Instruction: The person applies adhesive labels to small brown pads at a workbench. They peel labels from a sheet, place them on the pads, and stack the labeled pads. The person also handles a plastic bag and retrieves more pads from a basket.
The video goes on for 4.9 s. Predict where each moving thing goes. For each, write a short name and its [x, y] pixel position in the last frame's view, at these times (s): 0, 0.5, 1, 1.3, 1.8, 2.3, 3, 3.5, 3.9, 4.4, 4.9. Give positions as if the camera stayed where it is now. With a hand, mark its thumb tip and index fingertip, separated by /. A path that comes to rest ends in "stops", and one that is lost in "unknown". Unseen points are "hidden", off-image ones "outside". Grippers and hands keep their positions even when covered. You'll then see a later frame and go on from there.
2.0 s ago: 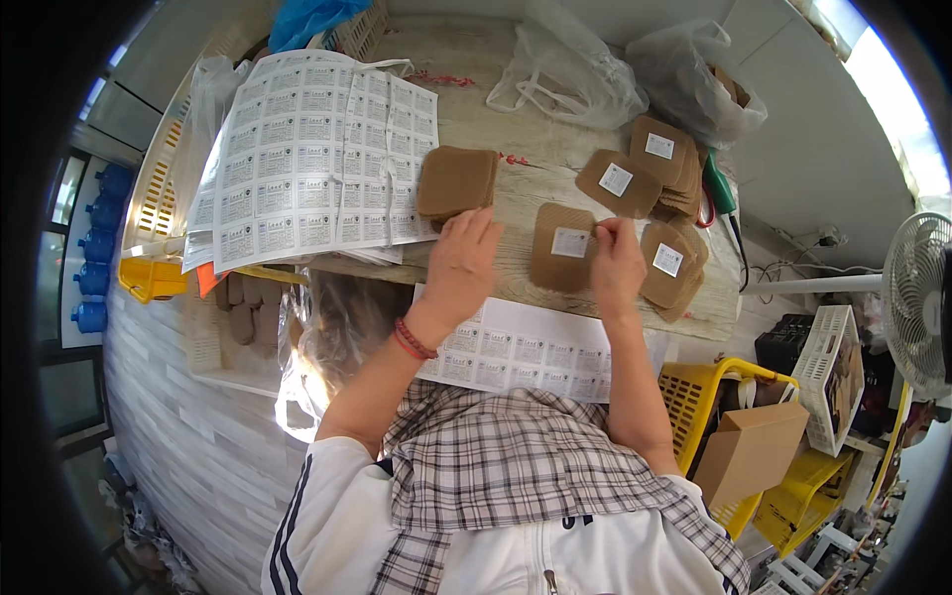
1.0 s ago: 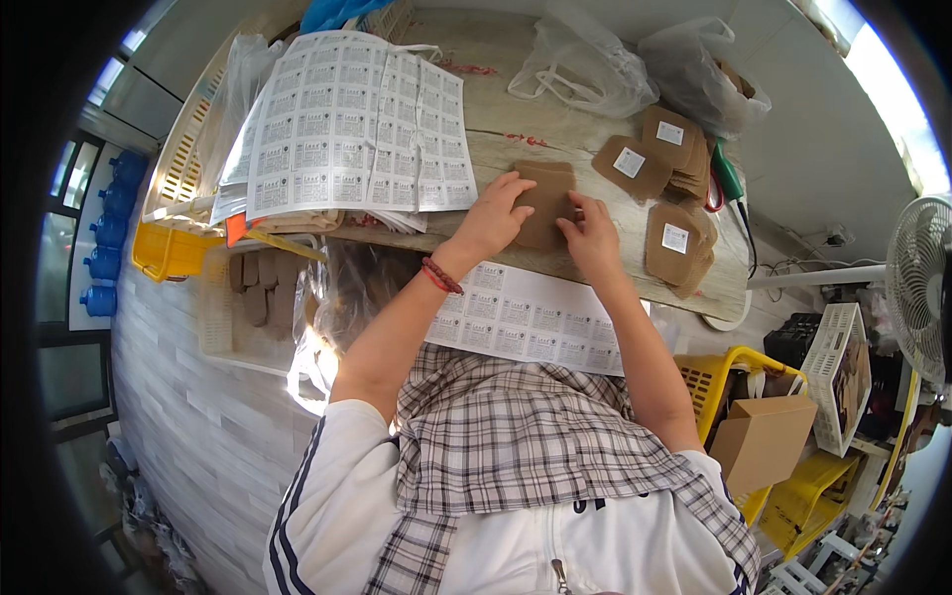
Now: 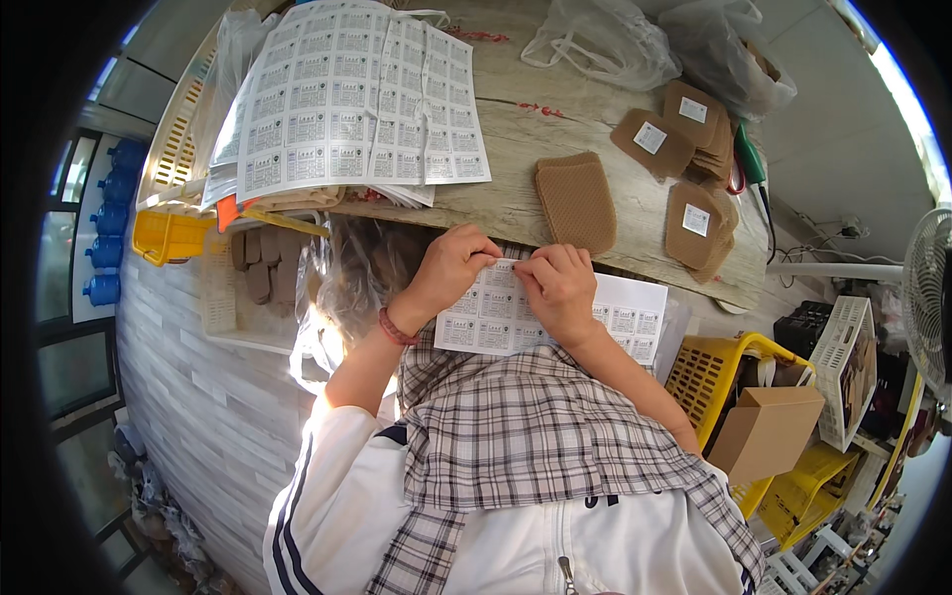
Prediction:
brown pad: [577, 202] [577, 202] [577, 202] [577, 202] [577, 202] [577, 202] [577, 202] [578, 205] [609, 199] [688, 219] [688, 219]
small white label: hidden hidden hidden [533, 281] [579, 201] [578, 201] [577, 201] [579, 199] [615, 192] [691, 214] [691, 214]
left hand: [491, 261]/[493, 255] [494, 258]/[489, 258] [477, 260]/[478, 259] [467, 249]/[468, 245] [554, 248]/[563, 220] [557, 247]/[567, 217] [562, 257]/[568, 212] [561, 258]/[567, 212] [558, 259]/[572, 206] [473, 265]/[477, 255] [477, 263]/[488, 250]
right hand: [521, 274]/[523, 269] [525, 275]/[520, 264] [519, 277]/[518, 273] [556, 260]/[560, 259] [595, 186]/[596, 187] [593, 188]/[594, 187] [593, 188]/[595, 168] [602, 181]/[601, 174] [643, 178]/[644, 166] [563, 263]/[566, 244] [506, 281]/[503, 265]

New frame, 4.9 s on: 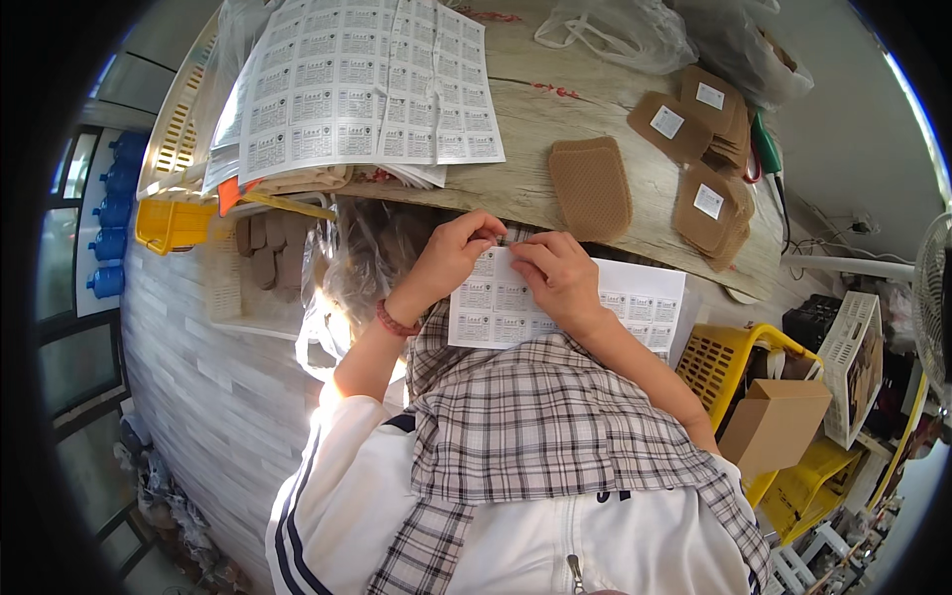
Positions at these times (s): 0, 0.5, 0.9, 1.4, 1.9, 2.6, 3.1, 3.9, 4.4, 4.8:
brown pad: [591, 187] [591, 187] [591, 187] [591, 187] [591, 187] [591, 187] [591, 187] [595, 189] [702, 199] [702, 199]
small white label: hidden hidden [480, 267] [547, 256] [594, 188] [591, 189] [590, 187] [599, 182] [707, 194] [707, 195]
left hand: [489, 245]/[500, 233] [485, 248]/[499, 232] [473, 249]/[487, 252] [469, 239]/[469, 241] [575, 241]/[581, 212] [574, 241]/[581, 211] [582, 247]/[586, 199] [581, 247]/[587, 200] [508, 246]/[509, 223] [461, 264]/[460, 247]
right hand: [519, 264]/[516, 248] [506, 267]/[502, 257] [503, 263]/[505, 257] [571, 241]/[577, 237] [608, 174]/[611, 172] [604, 175]/[607, 173] [603, 177]/[606, 172] [623, 172]/[626, 166] [725, 222]/[736, 216] [667, 309]/[675, 292]

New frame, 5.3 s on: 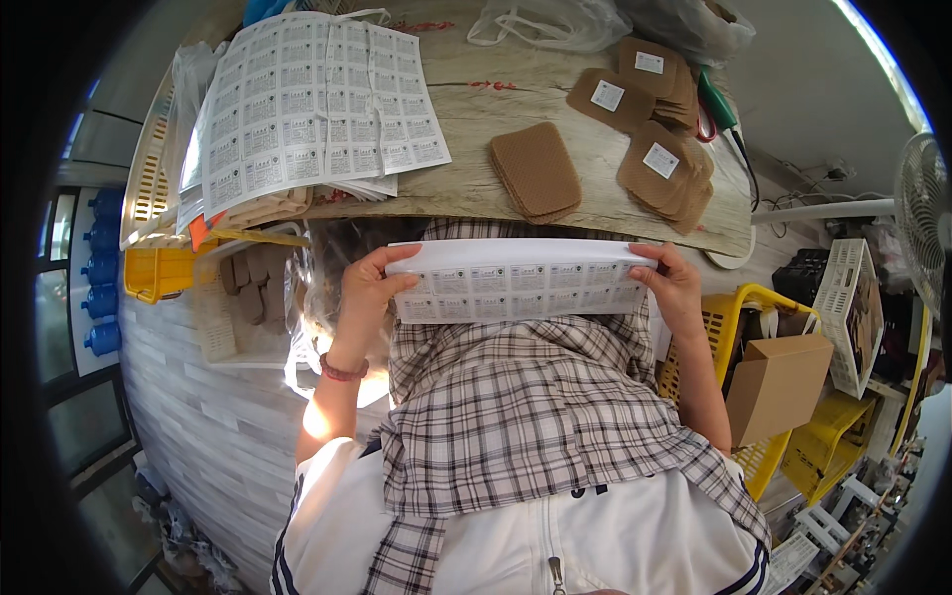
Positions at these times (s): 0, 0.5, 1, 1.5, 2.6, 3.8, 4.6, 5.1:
white label sheet: [521, 280] [507, 280] [481, 281] stops
small white label: hidden hidden hidden hidden hidden [571, 253] [593, 190] [546, 165]
left hand: [413, 280]/[418, 250] [406, 240]/[412, 222] [529, 243]/[530, 240] [532, 241]/[536, 234] [535, 242]/[534, 242] [535, 244]/[535, 244] [546, 244]/[551, 220] [548, 233]/[542, 195]
right hand: [629, 274]/[633, 253] [595, 257]/[605, 254] [598, 244]/[599, 232] [596, 242]/[594, 228] [592, 248]/[588, 234] [591, 254]/[587, 246] [611, 180]/[613, 182] [554, 148]/[556, 150]

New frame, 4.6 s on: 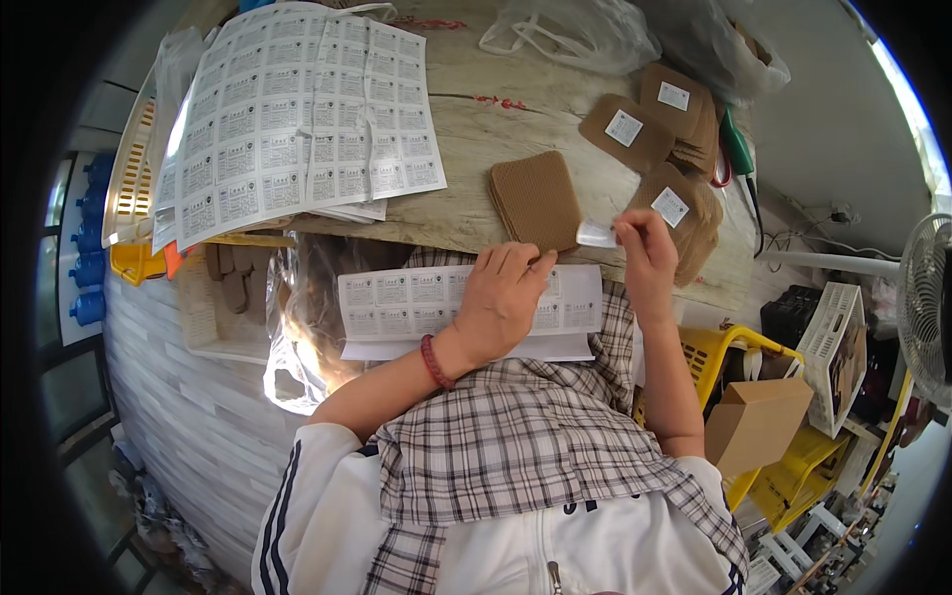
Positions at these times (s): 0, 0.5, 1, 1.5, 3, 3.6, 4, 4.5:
white label sheet: [470, 309] [470, 309] [470, 309] [470, 309] [449, 305] [464, 310] stops
brown pad: [538, 201] [538, 201] [538, 201] [538, 201] [665, 203] [550, 215] [648, 210] [669, 225]
small white label: [598, 234] [552, 196] [549, 197] [548, 199] [669, 196] [554, 208] [652, 202] [672, 220]
left hand: [541, 286]/[549, 262] [544, 272]/[544, 231] [545, 272]/[543, 232] [543, 270]/[543, 231] [500, 289]/[504, 270] [526, 292]/[532, 276] stops
right hand: [619, 226]/[620, 228] [562, 179]/[565, 180] [561, 181]/[562, 179] [557, 184]/[556, 156] [691, 210]/[698, 198] [594, 193]/[600, 196] [680, 206]/[683, 207] [570, 293]/[572, 285]

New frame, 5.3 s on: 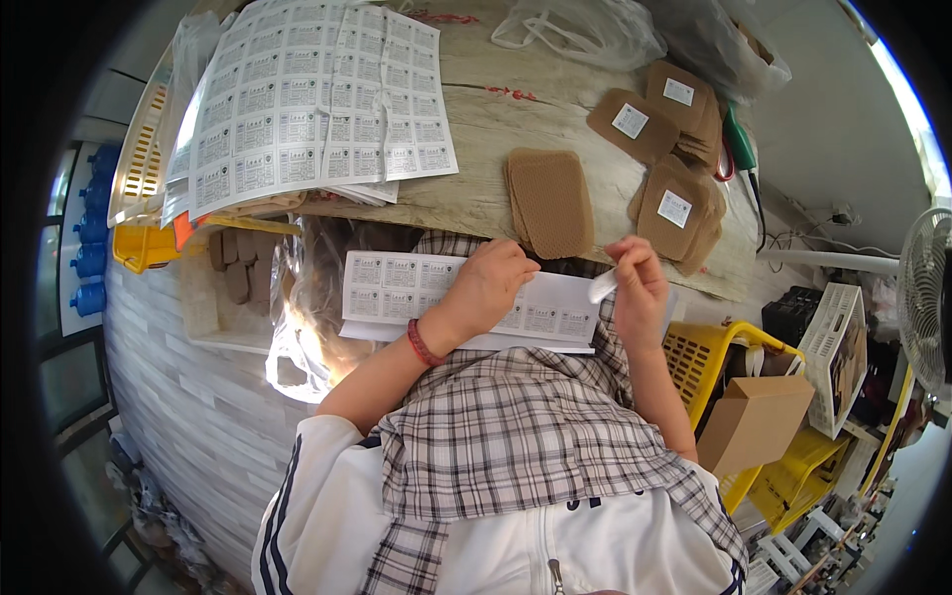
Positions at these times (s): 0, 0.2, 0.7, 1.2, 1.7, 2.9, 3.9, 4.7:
white label sheet: [470, 302] [471, 287] [471, 287] [471, 287] [471, 287] [471, 287] [462, 311] [497, 293]
brown pad: [555, 204] [555, 204] [555, 204] [555, 204] [555, 204] [612, 190] [679, 208] [679, 208]
small white label: [602, 286] [589, 217] [585, 173] [570, 180] [566, 181] [617, 178] [682, 203] [682, 203]
small white label: hidden hidden hidden hidden hidden hidden [508, 295] [557, 187]
left hand: [529, 275]/[534, 265] [533, 260]/[541, 237] [538, 252]/[554, 210] [542, 246]/[552, 209] [549, 243]/[558, 196] [541, 236]/[544, 201] [494, 288]/[491, 279] [527, 249]/[533, 217]
right hand: [613, 265]/[613, 265] [606, 203]/[607, 204] [600, 162]/[601, 162] [584, 166]/[586, 167] [583, 167]/[585, 167] [621, 171]/[631, 178] [531, 304]/[530, 296] [574, 181]/[575, 182]

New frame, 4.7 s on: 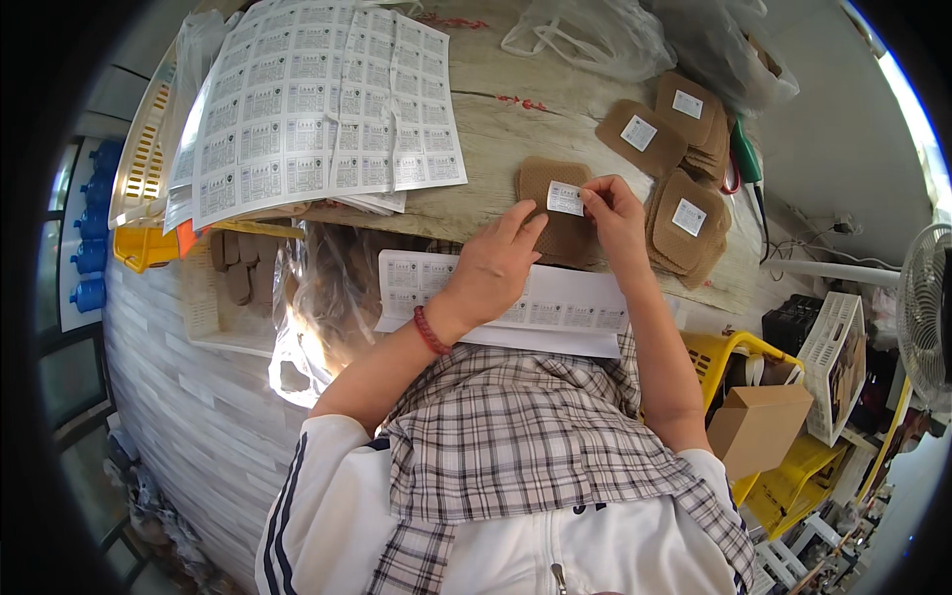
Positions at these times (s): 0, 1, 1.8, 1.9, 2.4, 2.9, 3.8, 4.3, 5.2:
brown pad: [561, 210] [561, 210] [568, 204] [599, 208] [666, 219] stops
small white label: [565, 198] [558, 200] [571, 195] [605, 200] [669, 214] stops
small white label: hidden hidden hidden hidden hidden [511, 286] [563, 203] stops
left hand: [535, 260]/[541, 229] [540, 257]/[546, 210] [540, 254]/[549, 218] [524, 262]/[529, 238] [491, 286]/[496, 269] [491, 279]/[493, 270] [532, 261]/[545, 229] [534, 260]/[546, 225] [544, 263]/[555, 216]
right hand: [583, 192]/[583, 193] [574, 191]/[579, 189] [602, 175]/[605, 172] [641, 179]/[645, 175] [548, 288]/[552, 268] [539, 291]/[534, 283] [577, 194]/[579, 193] stops

